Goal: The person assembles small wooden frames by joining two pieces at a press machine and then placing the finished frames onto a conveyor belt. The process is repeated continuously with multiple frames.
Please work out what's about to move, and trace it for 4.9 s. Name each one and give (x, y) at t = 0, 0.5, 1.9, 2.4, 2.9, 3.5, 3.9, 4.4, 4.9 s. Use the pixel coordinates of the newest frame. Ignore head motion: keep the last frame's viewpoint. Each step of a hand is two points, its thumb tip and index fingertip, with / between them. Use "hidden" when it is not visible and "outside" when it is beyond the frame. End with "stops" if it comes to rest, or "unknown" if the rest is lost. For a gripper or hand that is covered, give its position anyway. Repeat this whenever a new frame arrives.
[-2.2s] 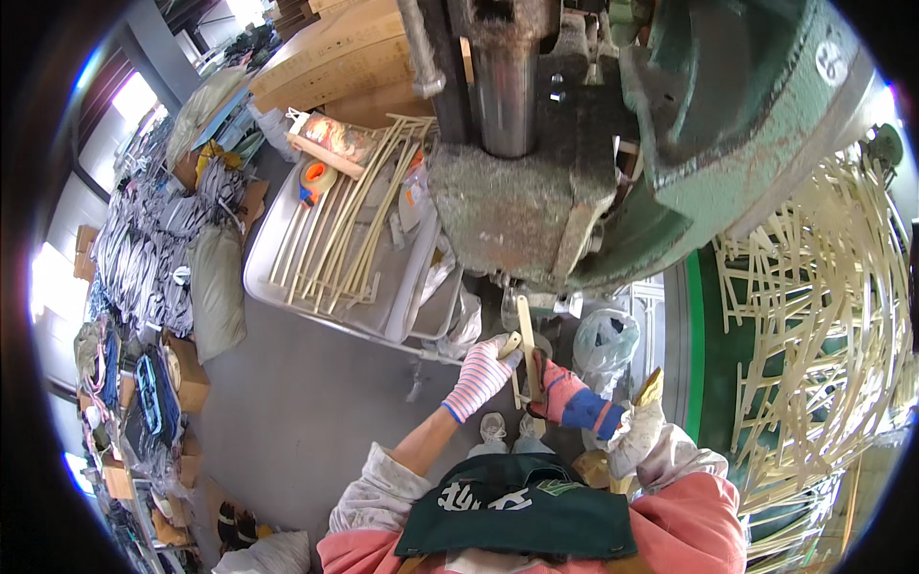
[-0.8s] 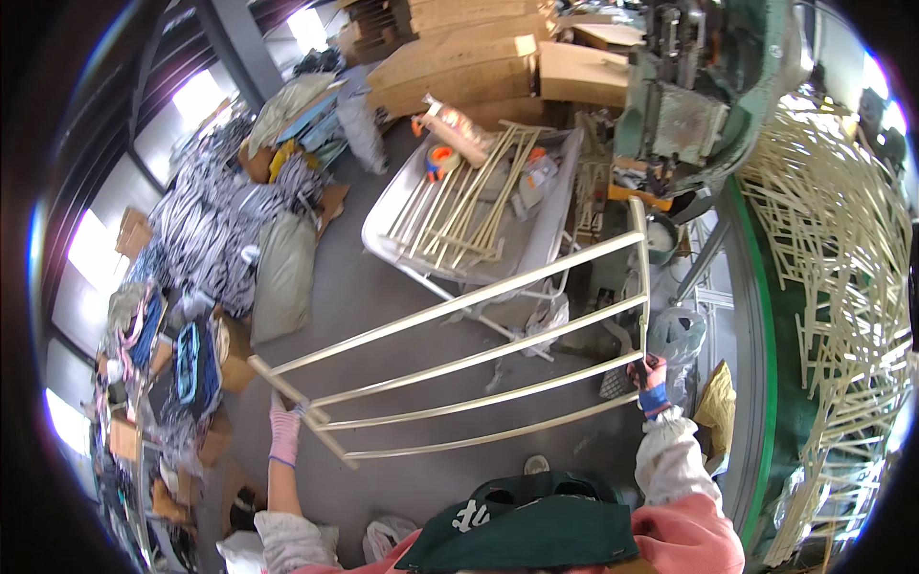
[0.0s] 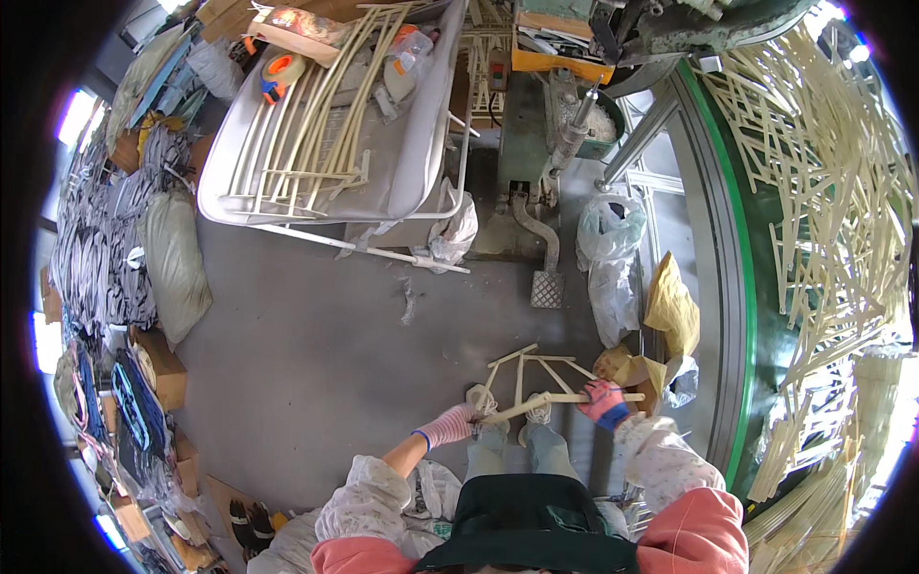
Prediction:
cream hinged slatted frame: (534, 387) (538, 399) (518, 392) (488, 358) (603, 305) (556, 313) (579, 245) (623, 193) (611, 172)
left hand: (489, 428)/(486, 424) (502, 437)/(491, 440) (485, 426)/(485, 426) (377, 388)/(358, 384) (392, 295)/(393, 294) (551, 308)/(559, 266) (601, 252)/(586, 201) (585, 138)/(583, 154) (596, 112)/(597, 127)
right hand: (580, 403)/(587, 391) (626, 403)/(625, 403) (606, 413)/(608, 413) (599, 371)/(601, 364) (808, 430)/(802, 430) (653, 488)/(631, 474) (632, 289)/(622, 249) (659, 176)/(637, 158) (630, 148)/(611, 130)

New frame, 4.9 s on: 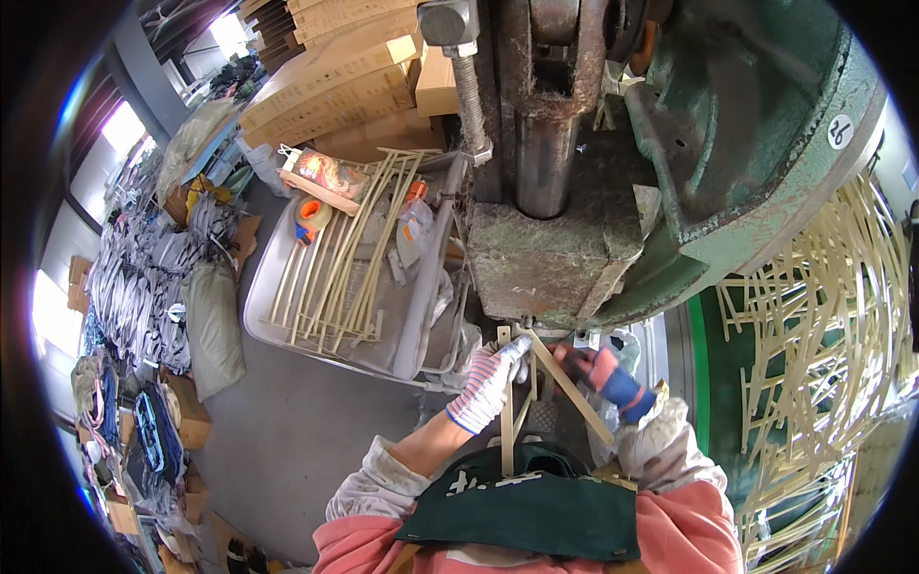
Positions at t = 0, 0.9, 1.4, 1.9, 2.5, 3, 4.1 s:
cream hinged slatted frame: (534, 387) (533, 387) (534, 401) (532, 392) (527, 376) (526, 374) (523, 364)
left hand: (527, 340)/(525, 355) (528, 341)/(527, 350) (519, 374)/(525, 362) (508, 340)/(512, 322) (511, 340)/(519, 323) (513, 335)/(524, 326) (468, 387)/(475, 399)
right hand: (555, 365)/(549, 342) (543, 323)/(537, 305) (536, 324)/(529, 306) (532, 351)/(529, 329) (529, 326)/(528, 342) (532, 326)/(529, 347) (581, 380)/(583, 375)

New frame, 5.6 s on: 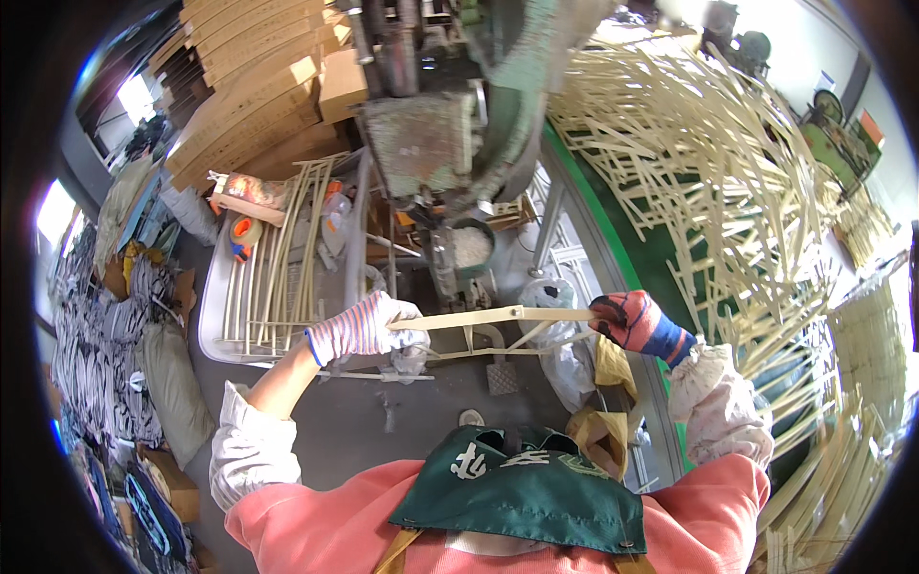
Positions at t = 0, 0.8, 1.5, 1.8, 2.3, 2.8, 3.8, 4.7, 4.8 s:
cream hinged slatted frame: (503, 327) (701, 411) (767, 262) (823, 157) (721, 36) (783, 148) hidden hidden hidden
cream two-rail frame piece: hidden hidden hidden hidden hidden hidden (803, 393) (819, 510) (826, 511)
cream two-rail frame piece: hidden hidden hidden hidden hidden hidden (802, 417) (839, 519) (847, 519)
left hand: (425, 349)/(419, 335) (678, 403)/(676, 384) (796, 457)/(813, 451) (778, 398)/(799, 390) (710, 288)/(716, 283) (709, 324)/(719, 314) (740, 417)/(758, 387) (800, 419)/(808, 390) (792, 428)/(797, 405)
right hand: (602, 329)/(603, 317) (824, 415)/(812, 406) (763, 441)/(783, 429) (821, 241)/(828, 231) (745, 54)/(746, 60) (697, 75)/(703, 68) (743, 438)/(746, 436) unknown

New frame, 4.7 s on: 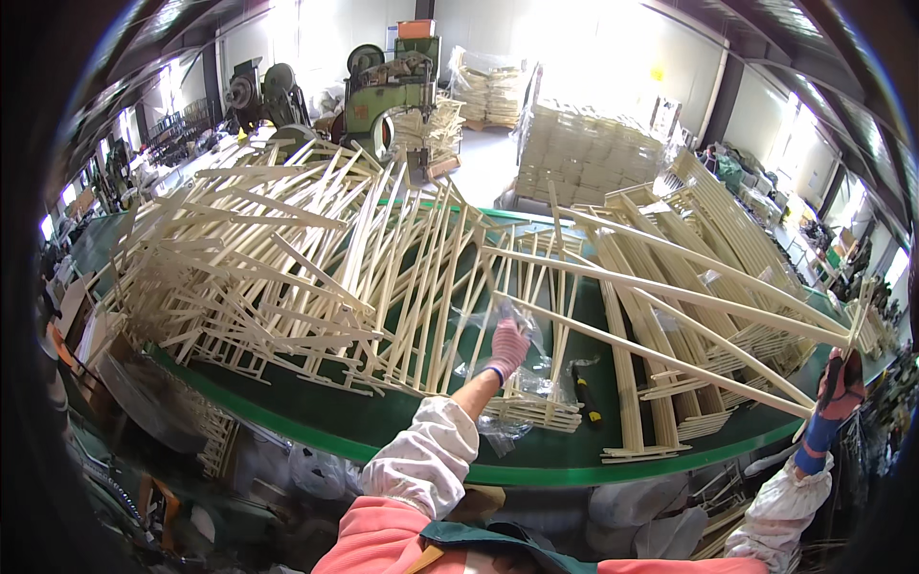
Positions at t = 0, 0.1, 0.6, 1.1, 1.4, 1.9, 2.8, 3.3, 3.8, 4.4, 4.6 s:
cream two-rail frame piece: (661, 333) (668, 324) (707, 333) (492, 467) (335, 538) outside outside outside outside stops
cream two-rail frame piece: (696, 294) (704, 284) (717, 297) (498, 439) (340, 524) outside (322, 536) (268, 507) (227, 540) (243, 568) (240, 567)
left hand: (531, 328)/(507, 303) (535, 341)/(517, 320) (599, 344)/(571, 286) (448, 499)/(426, 463) (309, 529)/(301, 515) outside unknown
right hand: (844, 361)/(844, 346) (840, 361)/(841, 347) (839, 345)/(850, 330) (620, 387)/(631, 335) (315, 531)/(307, 526) (296, 538)/(290, 541) (378, 314)/(369, 309) (248, 445)/(239, 440) (229, 546)/(221, 540) (215, 538)/(220, 539) (216, 543)/(223, 545)

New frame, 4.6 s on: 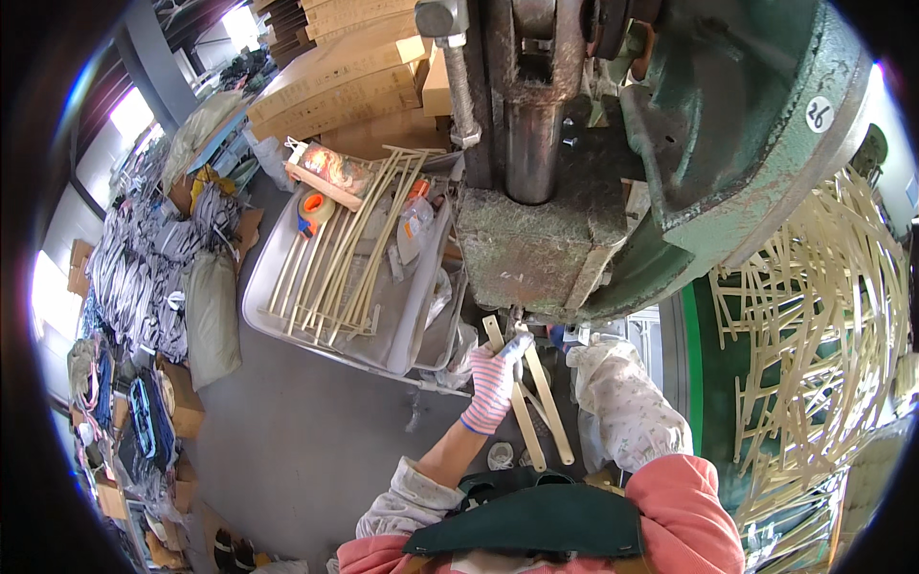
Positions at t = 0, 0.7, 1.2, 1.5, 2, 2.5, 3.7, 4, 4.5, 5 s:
cream two-rail frame piece: (517, 399) (513, 394) (489, 404) (485, 388) (472, 389) (494, 368) (456, 374) (360, 421) (413, 464) (438, 501)
cream two-rail frame piece: (546, 396) (535, 397) (555, 373) (550, 364) (544, 387) (545, 358) (525, 392) (440, 496) (428, 465) (510, 466)
left hand: (523, 340)/(524, 346) (520, 336)/(518, 346) (509, 346)/(514, 327) (517, 336)/(524, 322) (516, 335)/(528, 328) (493, 388)/(497, 400) (465, 395)/(446, 385) (354, 428)/(329, 411) (223, 458)/(237, 454) (412, 478)/(421, 464)
right hand: (540, 334)/(537, 337) (544, 326)/(541, 330) (526, 327)/(523, 316) (535, 365)/(536, 321) (532, 363)/(525, 321) (552, 378)/(559, 350) (549, 404)/(538, 395) (594, 394)/(589, 392) (616, 412)/(594, 404) (539, 477)/(544, 464)

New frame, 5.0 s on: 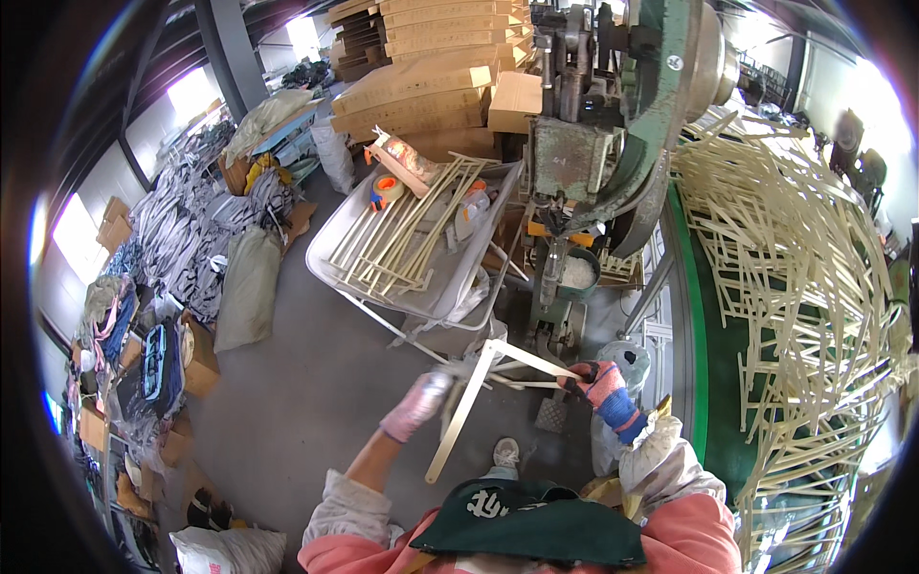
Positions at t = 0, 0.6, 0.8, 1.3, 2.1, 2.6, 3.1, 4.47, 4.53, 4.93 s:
cream two-rail frame piece: (467, 405) (541, 317) (539, 317) (532, 329) (530, 336) (525, 311) (528, 315) (519, 303) stops
cream two-rail frame piece: (538, 367) (586, 297) (585, 296) (577, 303) (574, 308) (571, 307) (571, 309) (579, 285) stops
left hand: (448, 380)/(456, 374) (564, 271)/(559, 282) (566, 276)/(560, 287) (561, 271)/(562, 277) (549, 298)/(551, 300) (537, 279)/(543, 277) (540, 277)/(542, 264) (544, 264)/(547, 252) (543, 264)/(547, 253) (547, 268)/(553, 260)
right hand: (562, 381)/(566, 375) (595, 311)/(591, 314) (591, 308)/(587, 312) (588, 316)/(580, 323) (591, 328)/(596, 330) (613, 333)/(616, 336) (558, 277)/(554, 281) (561, 263)/(554, 277) stops

